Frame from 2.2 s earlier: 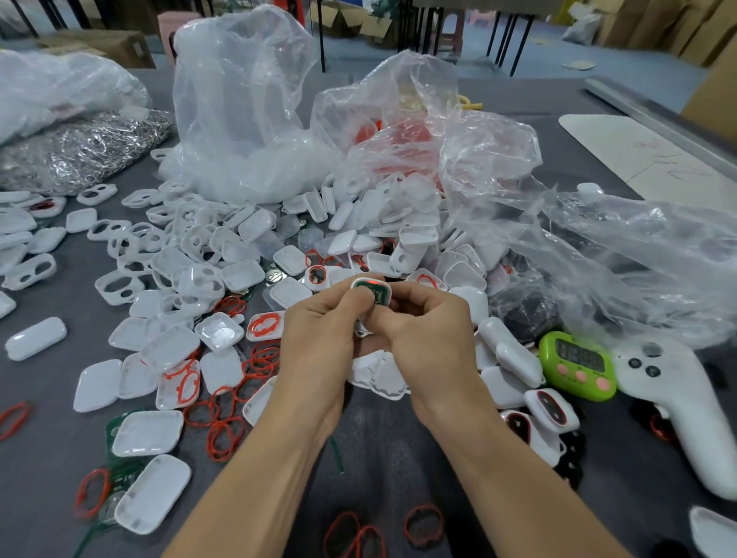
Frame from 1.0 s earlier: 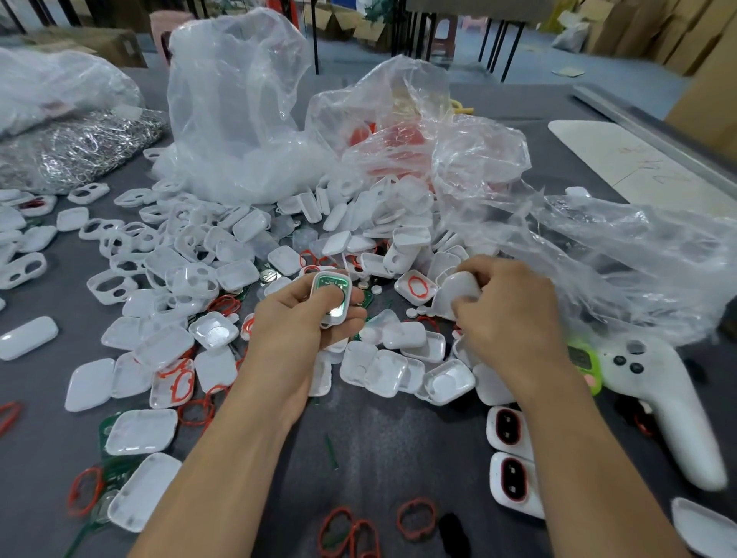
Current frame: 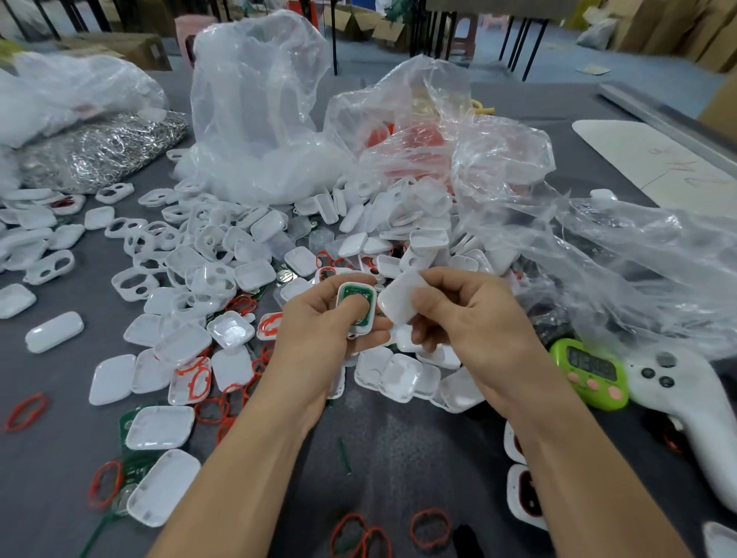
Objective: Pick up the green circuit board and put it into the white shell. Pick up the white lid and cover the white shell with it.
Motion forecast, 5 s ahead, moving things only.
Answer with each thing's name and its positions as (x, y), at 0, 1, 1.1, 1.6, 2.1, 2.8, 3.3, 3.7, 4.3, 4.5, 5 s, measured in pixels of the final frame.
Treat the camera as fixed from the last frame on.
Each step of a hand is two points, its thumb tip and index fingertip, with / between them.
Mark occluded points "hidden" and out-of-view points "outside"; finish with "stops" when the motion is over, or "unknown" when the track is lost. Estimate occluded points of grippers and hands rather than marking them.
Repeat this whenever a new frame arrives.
white shell: (356, 309) (358, 310) (359, 311) (376, 319) (377, 320) (385, 313) (390, 321) (382, 308) (382, 320) (375, 324) (378, 303)
white lid: (402, 297) (400, 309) (399, 310) (380, 313) (378, 315) (387, 310) (393, 318) (383, 305) (382, 324) (376, 328) (379, 309)
left hand: (361, 305)/(378, 287) (368, 306)/(381, 289) (367, 304)/(382, 289) (371, 303)/(404, 286) (385, 313)/(411, 282) (385, 308)/(407, 273) (386, 307)/(397, 284) (379, 299)/(391, 277) (381, 302)/(382, 282) (371, 299)/(376, 289) (386, 309)/(387, 286)
right hand: (410, 292)/(400, 287) (411, 295)/(409, 285) (409, 296)/(407, 286) (387, 294)/(383, 280) (384, 298)/(375, 282) (401, 280)/(388, 282) (396, 290)/(392, 288) (394, 291)/(385, 283) (383, 304)/(380, 275) (382, 304)/(376, 293) (398, 306)/(390, 282)

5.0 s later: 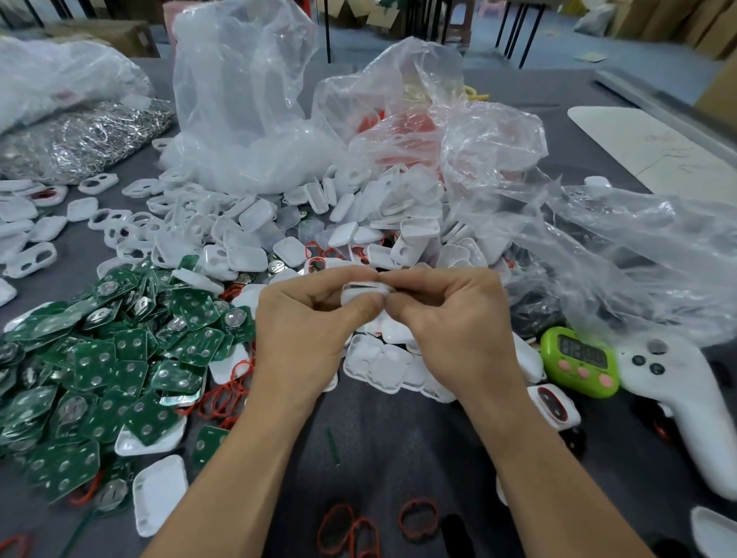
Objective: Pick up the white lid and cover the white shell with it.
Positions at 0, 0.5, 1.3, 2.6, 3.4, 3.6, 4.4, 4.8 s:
white shell: (366, 293) (380, 291) (381, 268) (347, 271) (351, 273) (350, 274) (348, 287) (316, 272)
white lid: (366, 299) (380, 296) (391, 266) (407, 286) (419, 294) (423, 291) (423, 288) (411, 292)
left hand: (375, 299)/(375, 275) (369, 293)/(372, 265) (391, 325)/(383, 261) (348, 285)/(360, 247) (351, 283)/(364, 249) (350, 285)/(363, 249) (348, 303)/(358, 260) (322, 286)/(329, 252)
right hand: (387, 296)/(378, 271) (397, 288)/(387, 272) (377, 287)/(378, 261) (405, 309)/(396, 270) (401, 311)/(390, 308) (405, 317)/(406, 322) (424, 299)/(397, 256) (423, 304)/(397, 279)

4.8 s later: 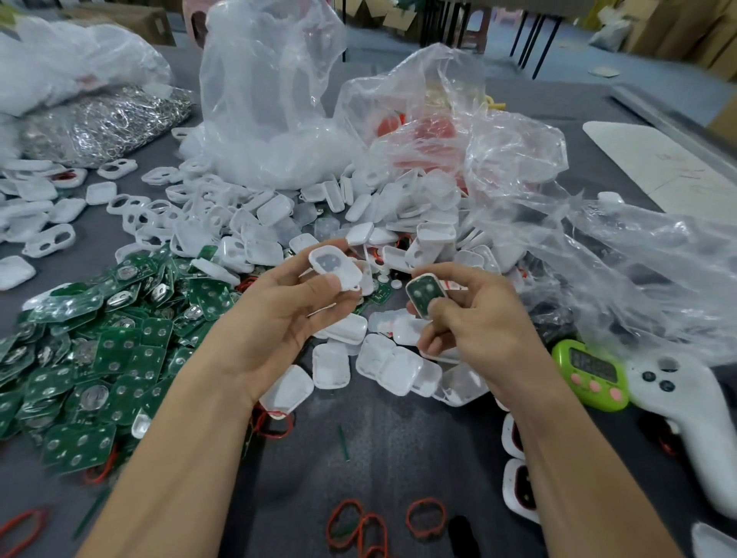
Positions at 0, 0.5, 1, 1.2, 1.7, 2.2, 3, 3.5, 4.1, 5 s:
white shell: (336, 268) (358, 298) (327, 275) (326, 275) (349, 284) (378, 298) (388, 304) stops
green circuit board: (426, 295) (402, 278) (378, 262) (386, 265) (410, 274) (418, 283) (392, 304) stops
left hand: (342, 283)/(349, 250) (370, 327)/(367, 279) (344, 298)/(336, 258) (343, 297)/(335, 258) (360, 310)/(363, 265) (365, 300)/(395, 268) (371, 309)/(398, 286) (374, 309)/(399, 284) (385, 323)/(402, 282) (383, 328)/(401, 286)
right hand: (436, 307)/(413, 280) (417, 292)/(415, 275) (396, 257)/(386, 255) (374, 295)/(382, 280) (420, 270)/(406, 277) (426, 289)/(424, 273) (400, 286)/(399, 275) (399, 285)/(398, 277) (400, 279)/(403, 274) (402, 289)/(399, 283)

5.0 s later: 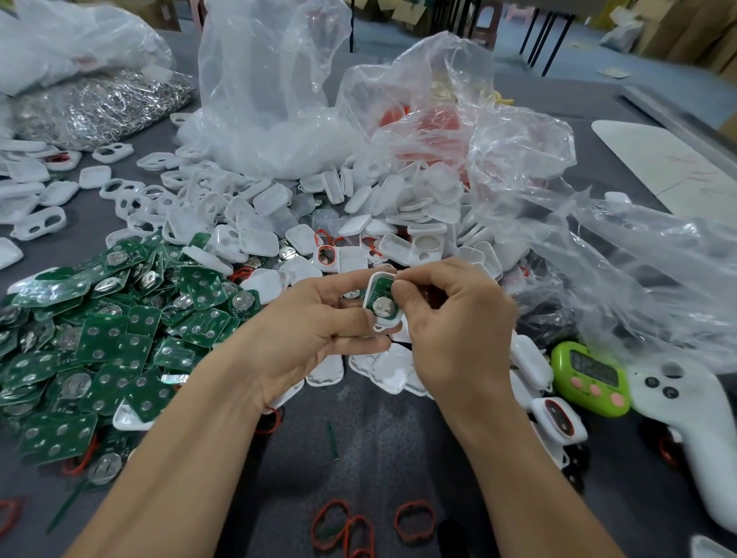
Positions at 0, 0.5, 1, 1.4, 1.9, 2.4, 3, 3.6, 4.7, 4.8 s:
white shell: (383, 300) (384, 301) (383, 303) (386, 300) (383, 303) (386, 310) (379, 301) (375, 295) (355, 290) (354, 290)
green circuit board: (383, 298) (385, 299) (383, 300) (386, 298) (383, 300) (386, 305) (379, 297) (375, 291) (355, 287) (354, 286)
left hand: (377, 324)/(397, 281) (379, 326)/(401, 284) (376, 311)/(399, 286) (373, 303)/(397, 284) (380, 309)/(400, 286) (382, 315)/(404, 288) (381, 306)/(399, 282) (377, 296)/(390, 277) (358, 294)/(367, 271) (357, 294)/(369, 272)
right hand: (398, 284)/(395, 278) (393, 282)/(403, 268) (393, 276)/(392, 276) (400, 273)/(396, 276) (397, 277)/(394, 283) (400, 290)/(401, 295) (396, 287)/(392, 281) (420, 268)/(417, 262) (406, 291)/(397, 284) (417, 282)/(395, 282)

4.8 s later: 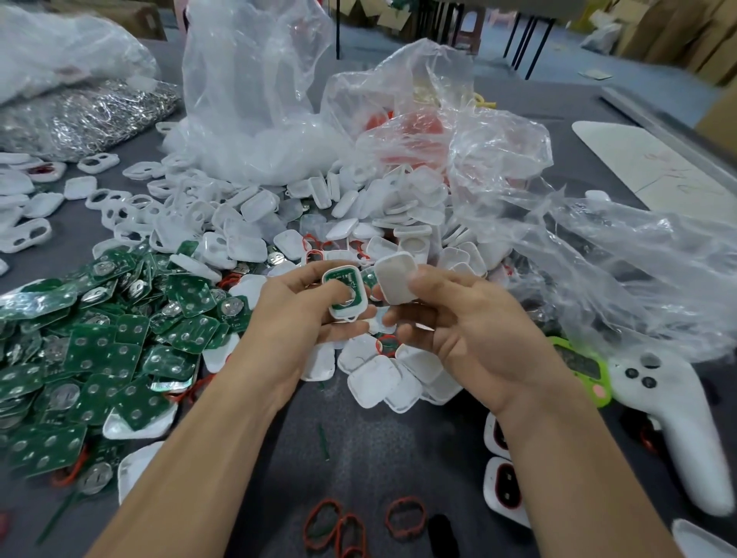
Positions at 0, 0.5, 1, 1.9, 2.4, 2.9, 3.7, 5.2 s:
white shell: (344, 292) (347, 293) (350, 297) (348, 296) (347, 296) (354, 296) (355, 296) (367, 291)
white lid: (397, 278) (391, 290) (395, 289) (413, 303) (414, 306) (378, 288) (357, 291) (370, 288)
left hand: (347, 296)/(359, 274) (351, 296)/(361, 274) (353, 300)/(362, 278) (350, 295)/(365, 276) (345, 294)/(365, 276) (334, 282)/(372, 273) (366, 301)/(380, 267) (358, 279)/(359, 266)
right hand: (404, 282)/(382, 283) (399, 317)/(392, 283) (391, 324)/(414, 288) (403, 307)/(426, 286) (414, 314)/(420, 287) (390, 281)/(380, 272) (365, 284)/(364, 294) (375, 286)/(373, 275)

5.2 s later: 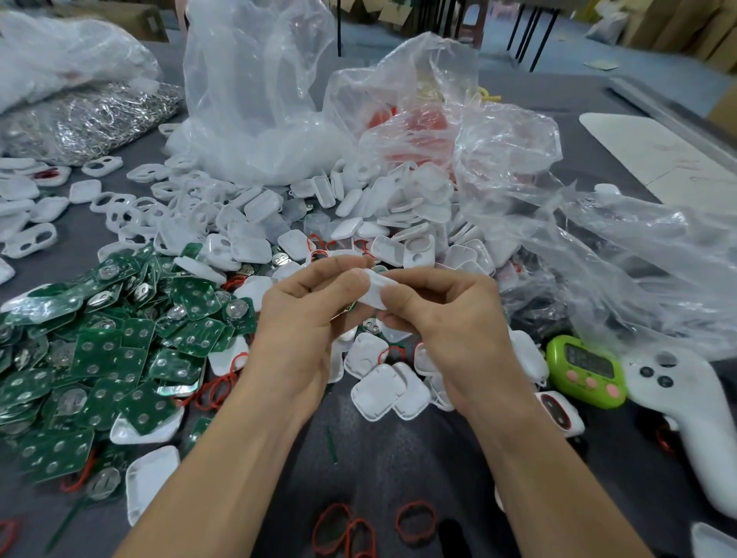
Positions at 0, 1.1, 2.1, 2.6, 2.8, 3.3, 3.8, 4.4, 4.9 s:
white shell: (372, 292) (366, 291) (371, 300) (375, 300) (377, 302) (376, 304) (373, 302) (382, 277) (382, 290)
white lid: (375, 289) (368, 288) (372, 298) (377, 298) (378, 300) (377, 301) (375, 300) (385, 270) (385, 285)
left hand: (363, 280)/(364, 266) (360, 290)/(373, 259) (364, 283)/(372, 269) (372, 289)/(374, 269) (374, 301)/(375, 269) (371, 298)/(389, 276) (368, 299)/(379, 264) (384, 290)/(373, 261) (377, 285)/(380, 263)
right hand: (380, 287)/(378, 275) (381, 298)/(375, 288) (380, 289)/(373, 279) (390, 291)/(379, 291) (393, 293)/(381, 289) (389, 305)/(377, 291) (384, 304)/(374, 298) (405, 268)/(378, 275) (392, 289)/(388, 270)

